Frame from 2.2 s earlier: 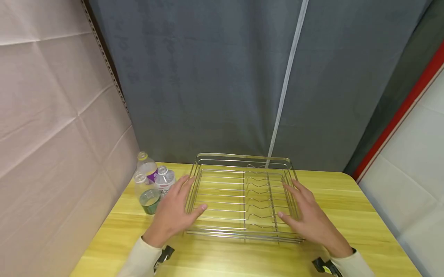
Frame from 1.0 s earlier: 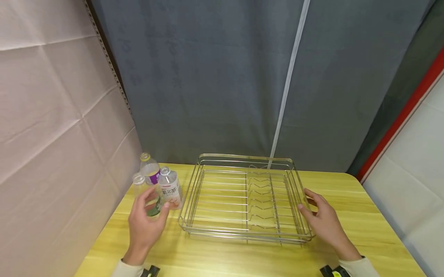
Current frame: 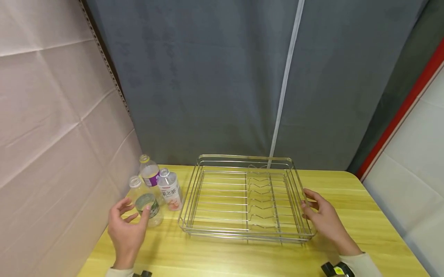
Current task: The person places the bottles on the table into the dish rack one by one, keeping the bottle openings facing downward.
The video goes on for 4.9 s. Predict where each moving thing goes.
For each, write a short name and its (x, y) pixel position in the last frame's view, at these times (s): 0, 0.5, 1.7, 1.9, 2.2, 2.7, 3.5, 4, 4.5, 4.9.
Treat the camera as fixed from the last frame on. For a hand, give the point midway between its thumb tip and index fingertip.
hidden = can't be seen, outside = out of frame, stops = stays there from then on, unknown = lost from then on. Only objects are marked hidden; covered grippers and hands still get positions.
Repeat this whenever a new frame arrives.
clear plastic bottle with green label: (146, 202) (144, 199) (143, 199) (141, 198) (141, 197) (142, 194) (158, 183) (184, 180) (211, 191) (224, 199)
left hand: (135, 205) (135, 202) (137, 201) (136, 201) (134, 200) (135, 197) (150, 187) (179, 182) (211, 191) (226, 201)
right hand: (304, 197) (306, 198) (306, 198) (306, 197) (306, 197) (306, 197) (312, 189) (306, 184) (288, 186) (275, 190)

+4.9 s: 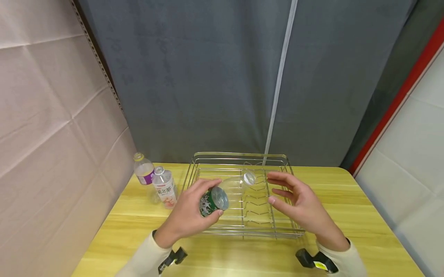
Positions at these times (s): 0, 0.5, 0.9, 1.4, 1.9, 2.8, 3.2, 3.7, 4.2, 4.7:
clear plastic bottle with green label: (219, 197) (230, 206) (233, 211) (235, 212) (234, 209) (241, 185) (239, 181) (238, 182) (237, 180) (227, 171)
left hand: (221, 198) (233, 207) (237, 212) (239, 214) (238, 210) (210, 174) (210, 175) (210, 173) (211, 170) (204, 158)
right hand: (269, 187) (256, 197) (250, 207) (249, 212) (251, 210) (266, 191) (262, 191) (259, 194) (258, 194) (268, 189)

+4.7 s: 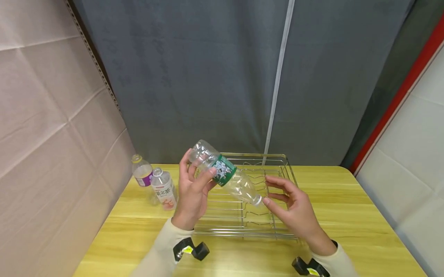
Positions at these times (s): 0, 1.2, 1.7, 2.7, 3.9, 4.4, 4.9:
clear plastic bottle with green label: (225, 172) (225, 153) (230, 158) (236, 164) stops
left hand: (202, 159) (214, 137) (224, 142) (232, 149) (228, 147) (221, 142) (208, 152)
right hand: (267, 190) (300, 191) stops

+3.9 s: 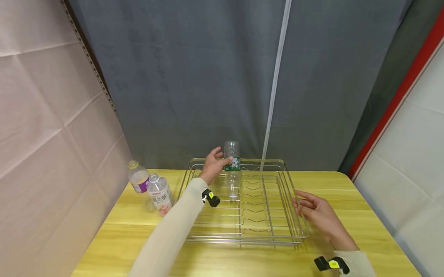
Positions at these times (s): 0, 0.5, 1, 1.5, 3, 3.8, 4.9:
left hand: (225, 152) (219, 146) (205, 157) (176, 172) (157, 195) stops

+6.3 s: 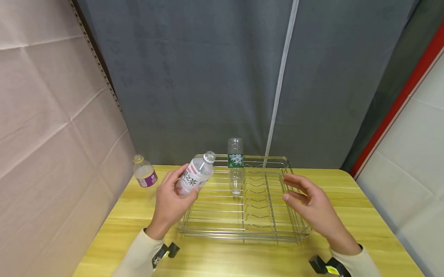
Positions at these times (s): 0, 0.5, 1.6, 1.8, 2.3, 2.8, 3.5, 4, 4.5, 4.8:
plastic tea bottle with white and pink label: (194, 176) (224, 188) (247, 208) (248, 207) (250, 199) (249, 185) (244, 183) (239, 184) (236, 184) (231, 180)
left hand: (192, 179) (222, 190) (246, 211) (246, 210) (237, 199) (221, 178) (216, 175) (213, 173) (212, 172) (209, 168)
right hand: (284, 186) (269, 189) (251, 211) (253, 210) (263, 202) (268, 191) (264, 193) (256, 197) (253, 198) (258, 196)

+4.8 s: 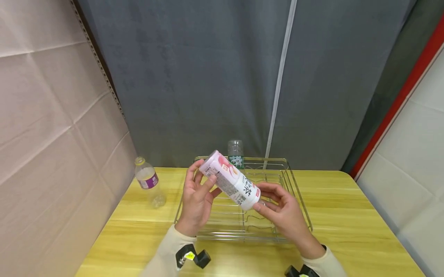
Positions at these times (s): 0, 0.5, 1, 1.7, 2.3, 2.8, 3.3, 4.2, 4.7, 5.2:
plastic tea bottle with white and pink label: (231, 181) (217, 173) (210, 168) (213, 168) (219, 169) stops
left hand: (209, 169) (197, 160) (197, 153) (205, 150) (212, 151) (215, 151) (216, 151) (212, 148) (202, 146) (185, 155)
right hand: (257, 197) (272, 192) (290, 191) (303, 197) (304, 202) stops

